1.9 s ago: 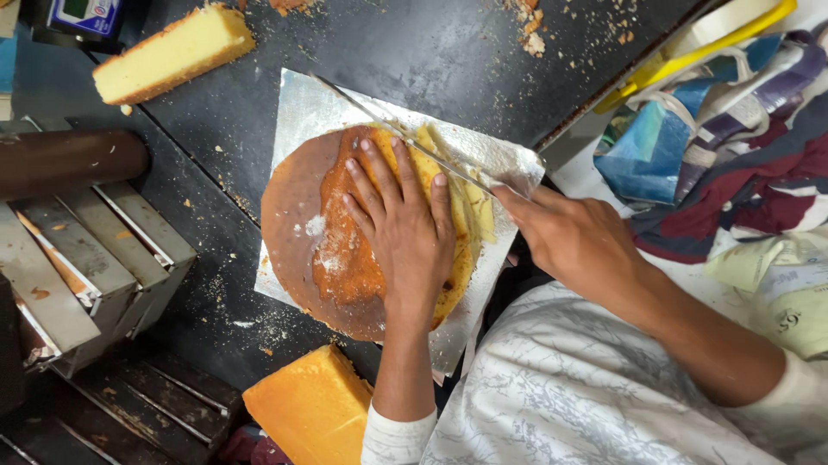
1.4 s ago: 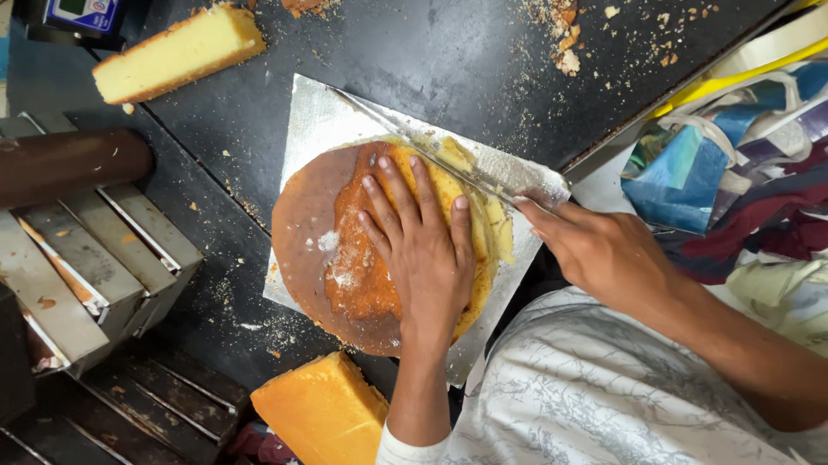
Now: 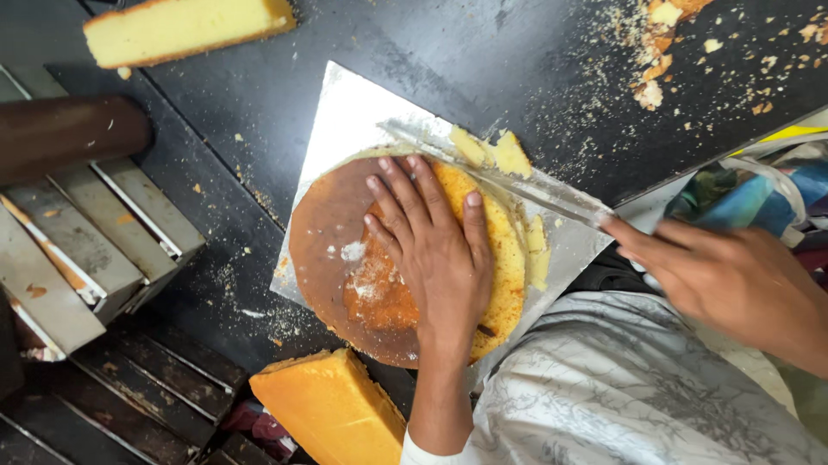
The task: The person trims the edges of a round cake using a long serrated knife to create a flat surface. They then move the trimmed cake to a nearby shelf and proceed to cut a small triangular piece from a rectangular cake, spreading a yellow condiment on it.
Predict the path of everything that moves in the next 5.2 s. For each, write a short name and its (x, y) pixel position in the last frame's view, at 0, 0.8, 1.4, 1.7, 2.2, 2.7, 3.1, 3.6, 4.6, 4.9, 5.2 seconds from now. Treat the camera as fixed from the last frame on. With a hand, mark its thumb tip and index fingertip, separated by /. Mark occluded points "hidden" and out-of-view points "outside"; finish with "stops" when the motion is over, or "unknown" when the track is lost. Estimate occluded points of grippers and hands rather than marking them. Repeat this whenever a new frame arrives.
long serrated knife with blue handle: (556, 203) (485, 162) (588, 190) (622, 190) (524, 223) (595, 187) (554, 156) (508, 196) (500, 210) (515, 219) (561, 222)
round layered sponge cake: (406, 258) (406, 258) (406, 258) (406, 258) (406, 258) (396, 222) (363, 246) (359, 238) stops
square silver foil cake board: (427, 239) (427, 239) (427, 239) (427, 239) (427, 239) (398, 221) (376, 240) (377, 227) stops
left hand: (472, 196)/(412, 158) (456, 187)/(386, 160) (453, 175)/(386, 147) (459, 204)/(420, 159) (481, 248)/(454, 192) (310, 222)/(268, 204) (415, 246)/(360, 208) (435, 203)/(386, 150) (454, 169)/(415, 120) (456, 173)/(417, 121) (455, 184)/(415, 126)
right hand: (647, 271)/(608, 223) (601, 197)/(540, 155) (687, 235)/(639, 195) (694, 248)/(668, 199) (558, 307)/(566, 248) (574, 231)/(591, 214) (531, 201)/(543, 172) (528, 248)/(531, 214) (526, 267)/(519, 223) (548, 288)/(546, 248) (570, 266)/(572, 223)

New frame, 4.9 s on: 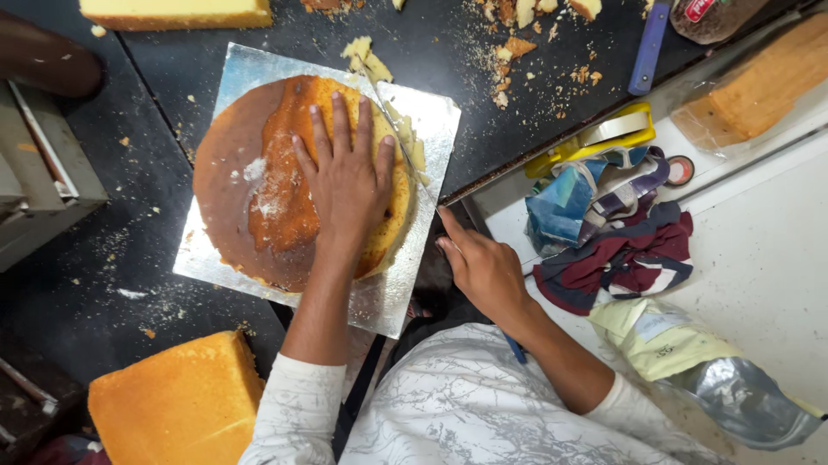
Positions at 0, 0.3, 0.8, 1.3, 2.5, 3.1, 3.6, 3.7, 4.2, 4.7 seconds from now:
long serrated knife with blue handle: (427, 191) (460, 186) (417, 221) (412, 223) (425, 189) (421, 195) (423, 208) (437, 196) (448, 185) (353, 277)
left hand: (388, 142)/(363, 102) (387, 147)/(362, 102) (391, 159)/(381, 115) (402, 177)/(396, 131) (402, 173)/(396, 128) (398, 166)/(386, 120) (388, 153)/(361, 101) (349, 137)/(303, 88) (283, 263)/(282, 248) (319, 254)/(309, 236)
right hand: (446, 252)/(447, 219) (464, 223)/(467, 188) (426, 269)/(425, 226) (413, 259)/(419, 219) (435, 227)/(437, 195) (428, 228)/(428, 195) (430, 239)/(431, 207) (446, 234)/(452, 203) (458, 230)/(460, 202) (384, 292)/(371, 272)

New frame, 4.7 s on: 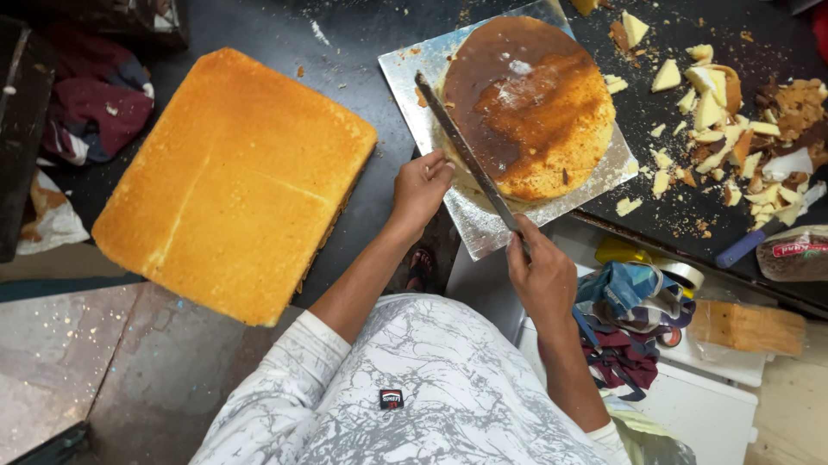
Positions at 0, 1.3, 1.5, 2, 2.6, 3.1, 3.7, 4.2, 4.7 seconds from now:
long serrated knife with blue handle: (498, 204) (501, 230) (505, 236) (683, 214) (600, 195) (592, 203) (591, 202) (597, 205) (581, 189)
left hand: (451, 168)/(444, 150) (460, 181)/(439, 156) (465, 189)/(446, 161) (566, 129)/(556, 82) (486, 133)/(443, 110) (482, 144)/(445, 115) (476, 150)/(447, 119) (469, 133)/(437, 101) (315, 132)/(265, 91)
right hand: (511, 235)/(517, 214) (524, 269)/(527, 250) (524, 272)/(529, 251) (652, 259)/(667, 245) (583, 233)/(590, 226) (576, 241)/(582, 232) (578, 240)/(581, 232) (580, 240)/(585, 233) (564, 232)/(572, 225)

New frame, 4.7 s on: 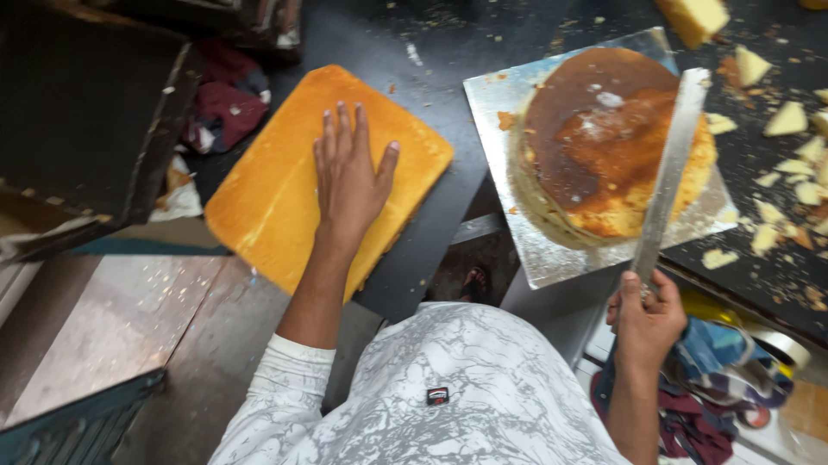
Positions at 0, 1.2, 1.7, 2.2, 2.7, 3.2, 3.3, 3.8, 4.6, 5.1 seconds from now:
long serrated knife with blue handle: (653, 232) (623, 213) (666, 245) (663, 248) (723, 219) (726, 211) (708, 228) (671, 237) stops
round layered sponge cake: (613, 145) (613, 145) (613, 145) (603, 144) (581, 176) (586, 147) stops
square silver foil cake board: (599, 155) (599, 155) (599, 155) (586, 162) (566, 194) (563, 160) stops
left hand: (394, 148)/(358, 108) (394, 152)/(350, 117) (515, 82)/(493, 44) (509, 80)/(495, 74) (461, 179)/(452, 176) (496, 196)/(481, 192) (515, 174)/(497, 152) (677, 189)/(690, 156) stops
right hand: (628, 274)/(638, 269) (605, 248)/(616, 240) (628, 284)/(648, 277) (629, 273)/(640, 268) (680, 247)/(697, 244) (692, 230)/(710, 229) (675, 254)/(688, 252) (650, 271)/(672, 249) (652, 265)/(669, 244) (650, 263)/(667, 242)

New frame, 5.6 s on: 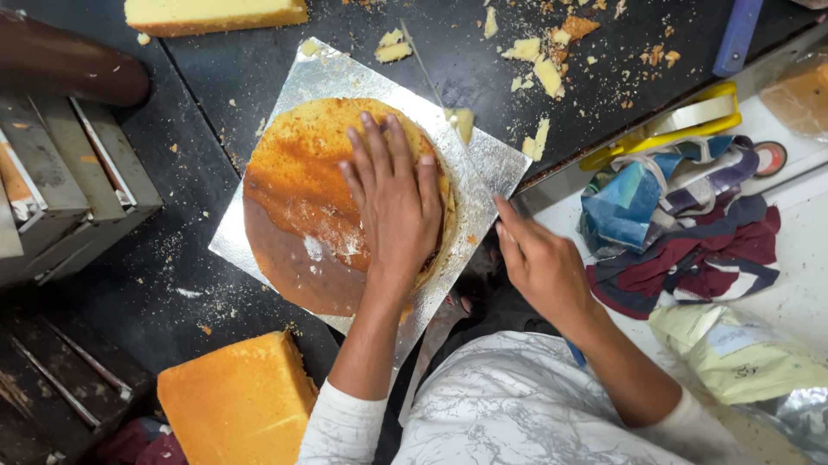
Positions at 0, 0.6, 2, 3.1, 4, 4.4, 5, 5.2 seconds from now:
long serrated knife with blue handle: (489, 187) (449, 164) (444, 125) (537, 195) (486, 164) (468, 114) (496, 104) (481, 144)
round layered sponge cake: (347, 207) (347, 207) (347, 207) (347, 207) (347, 188) (340, 173) (350, 183) (350, 183)
square silver foil cake board: (364, 207) (364, 207) (364, 207) (364, 207) (359, 193) (355, 178) (366, 179) (366, 179)
left hand: (427, 154)/(388, 113) (418, 143)/(388, 107) (403, 120)/(359, 90) (282, 200)/(235, 187) (270, 171)/(244, 146) (212, 168)/(209, 169) (344, 200)/(288, 183) (417, 126)/(368, 88)
right hand: (501, 233)/(496, 200) (479, 206)/(466, 170) (484, 157)/(462, 126) (535, 247)/(548, 224) (480, 207)/(481, 182) (475, 162)/(482, 133) (508, 167)/(514, 129) (488, 166)/(479, 130)

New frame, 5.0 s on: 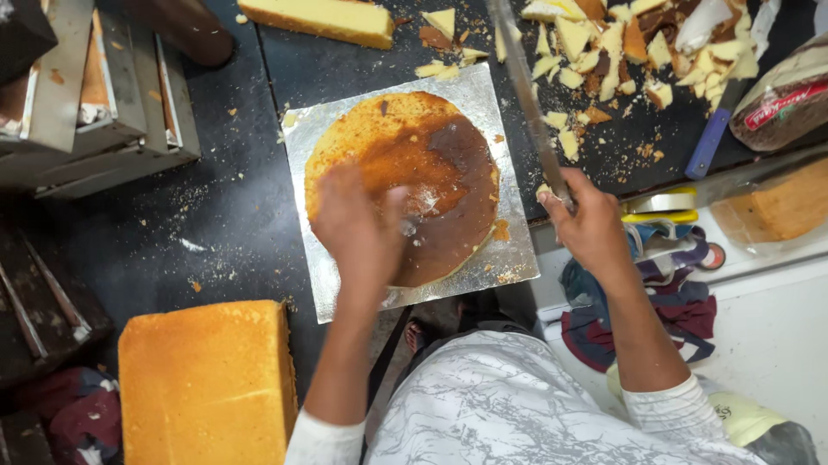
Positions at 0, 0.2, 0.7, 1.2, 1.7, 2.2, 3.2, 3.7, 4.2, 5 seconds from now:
long serrated knife with blue handle: (543, 149) (531, 173) (506, 158) (517, 174) (532, 219) (518, 228) (510, 244) (514, 250) (498, 258) (516, 238)
left hand: (401, 191)/(353, 165) (478, 149)/(443, 110) (472, 140)/(446, 104) (477, 137)/(452, 102) (475, 145)/(449, 110) (483, 160)/(468, 119) (484, 160)/(470, 120) (488, 179)/(484, 137) (492, 174)/(490, 135) (489, 181)/(483, 137)
right hand: (542, 200)/(551, 172) (532, 192)/(532, 162) (528, 195)/(520, 171) (538, 205)/(529, 180) (554, 256)/(550, 229) (528, 267)/(528, 231) (514, 286)/(516, 254) (507, 282)/(515, 252) (492, 277)/(502, 244) (510, 272)/(517, 242)

